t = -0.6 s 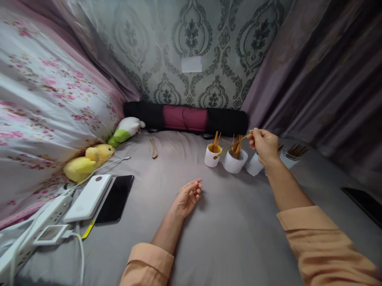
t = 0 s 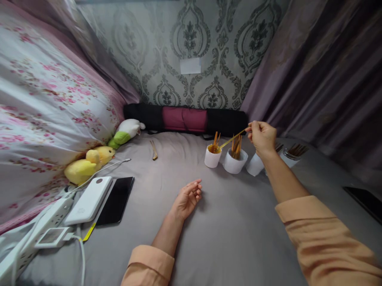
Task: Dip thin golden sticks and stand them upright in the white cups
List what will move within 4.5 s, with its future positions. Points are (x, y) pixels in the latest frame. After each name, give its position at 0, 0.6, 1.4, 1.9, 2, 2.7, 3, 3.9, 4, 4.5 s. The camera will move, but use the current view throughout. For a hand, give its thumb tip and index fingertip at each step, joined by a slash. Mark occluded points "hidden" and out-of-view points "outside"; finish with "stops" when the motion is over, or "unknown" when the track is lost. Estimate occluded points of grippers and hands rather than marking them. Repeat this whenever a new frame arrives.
thin golden stick: (233, 139) (225, 141) (219, 144) (218, 144) (218, 144) (217, 144) hidden hidden hidden hidden
right hand: (254, 120)/(249, 125) (233, 126)/(230, 129) (224, 133)/(221, 137) (222, 136)/(220, 138) (222, 136)/(219, 139) (221, 139)/(218, 139) (224, 140)/(220, 140) (218, 157)/(214, 161) (214, 161)/(211, 167) (211, 171)/(208, 177)

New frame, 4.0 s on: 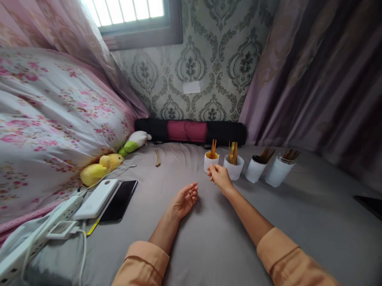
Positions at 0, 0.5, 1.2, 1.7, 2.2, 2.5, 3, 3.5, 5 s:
left hand: (194, 186)/(196, 184) (194, 186)/(195, 184) (189, 179)/(189, 178) (169, 166)/(168, 166) (161, 164)/(159, 165) stops
right hand: (210, 164)/(207, 170) (208, 174)/(206, 182) stops

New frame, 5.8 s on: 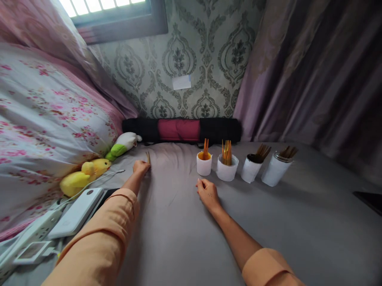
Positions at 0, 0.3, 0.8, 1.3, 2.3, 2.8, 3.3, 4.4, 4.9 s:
thin golden stick: (149, 158) (149, 156) (153, 158) (157, 162) (167, 168) (174, 173) (179, 169) (196, 177) (195, 177)
left hand: (150, 166)/(149, 166) (151, 163)/(150, 164) (157, 163)/(157, 163) (162, 167)/(163, 165) (176, 179)/(177, 177) (183, 188)/(185, 185) (184, 193)/(188, 189) (185, 199)/(192, 194) (192, 199)/(194, 193)

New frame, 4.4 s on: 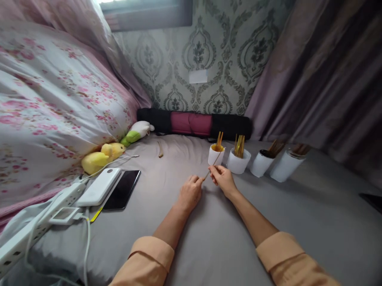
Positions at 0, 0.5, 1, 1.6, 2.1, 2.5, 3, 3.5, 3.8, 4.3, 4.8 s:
thin golden stick: (212, 166) (212, 165) (215, 171) (216, 167) (218, 168) (227, 161) (241, 131) (230, 133) (229, 136) (225, 139) (224, 141)
left hand: (201, 185)/(206, 181) (208, 185)/(209, 181) (208, 185)/(209, 181) (206, 185)/(208, 182) (206, 183)/(208, 183) (202, 180)/(205, 180) (190, 173)/(193, 172) stops
right hand: (211, 167)/(209, 170) (210, 165)/(209, 170) (215, 167)/(212, 170) (227, 146)/(224, 150) (231, 146)/(231, 151) (243, 137)/(244, 143) (261, 107)/(258, 114) (243, 111)/(241, 115) (238, 117)/(235, 120) (230, 124)/(229, 127) (227, 130)/(225, 133)

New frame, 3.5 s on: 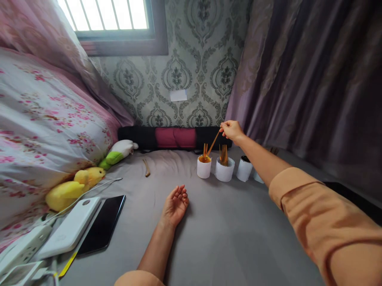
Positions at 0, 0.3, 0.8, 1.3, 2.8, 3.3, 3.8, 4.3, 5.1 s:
thin golden stick: (213, 144) (212, 146) (209, 149) (209, 152) (207, 152) hidden hidden hidden hidden
right hand: (221, 124)/(219, 128) (217, 129)/(215, 132) (212, 136)/(211, 138) (210, 141)/(209, 144) (209, 147)/(207, 148) (211, 146)/(210, 147) (210, 145)/(208, 148) (199, 161)/(198, 169) (198, 180)/(196, 188)

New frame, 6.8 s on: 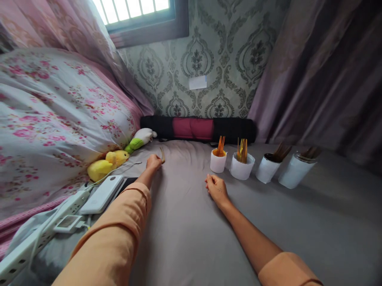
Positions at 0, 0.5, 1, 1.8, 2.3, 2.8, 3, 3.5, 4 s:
thin golden stick: hidden hidden hidden (164, 152) (163, 153) (164, 152) (165, 152) (173, 157) (183, 165)
left hand: (161, 162)/(161, 161) (165, 160)/(163, 161) (165, 162)/(164, 162) (165, 162)/(164, 160) (165, 159)/(164, 160) (166, 156)/(166, 156) (168, 158)/(169, 157) (177, 163)/(178, 160) (189, 173)/(190, 168)

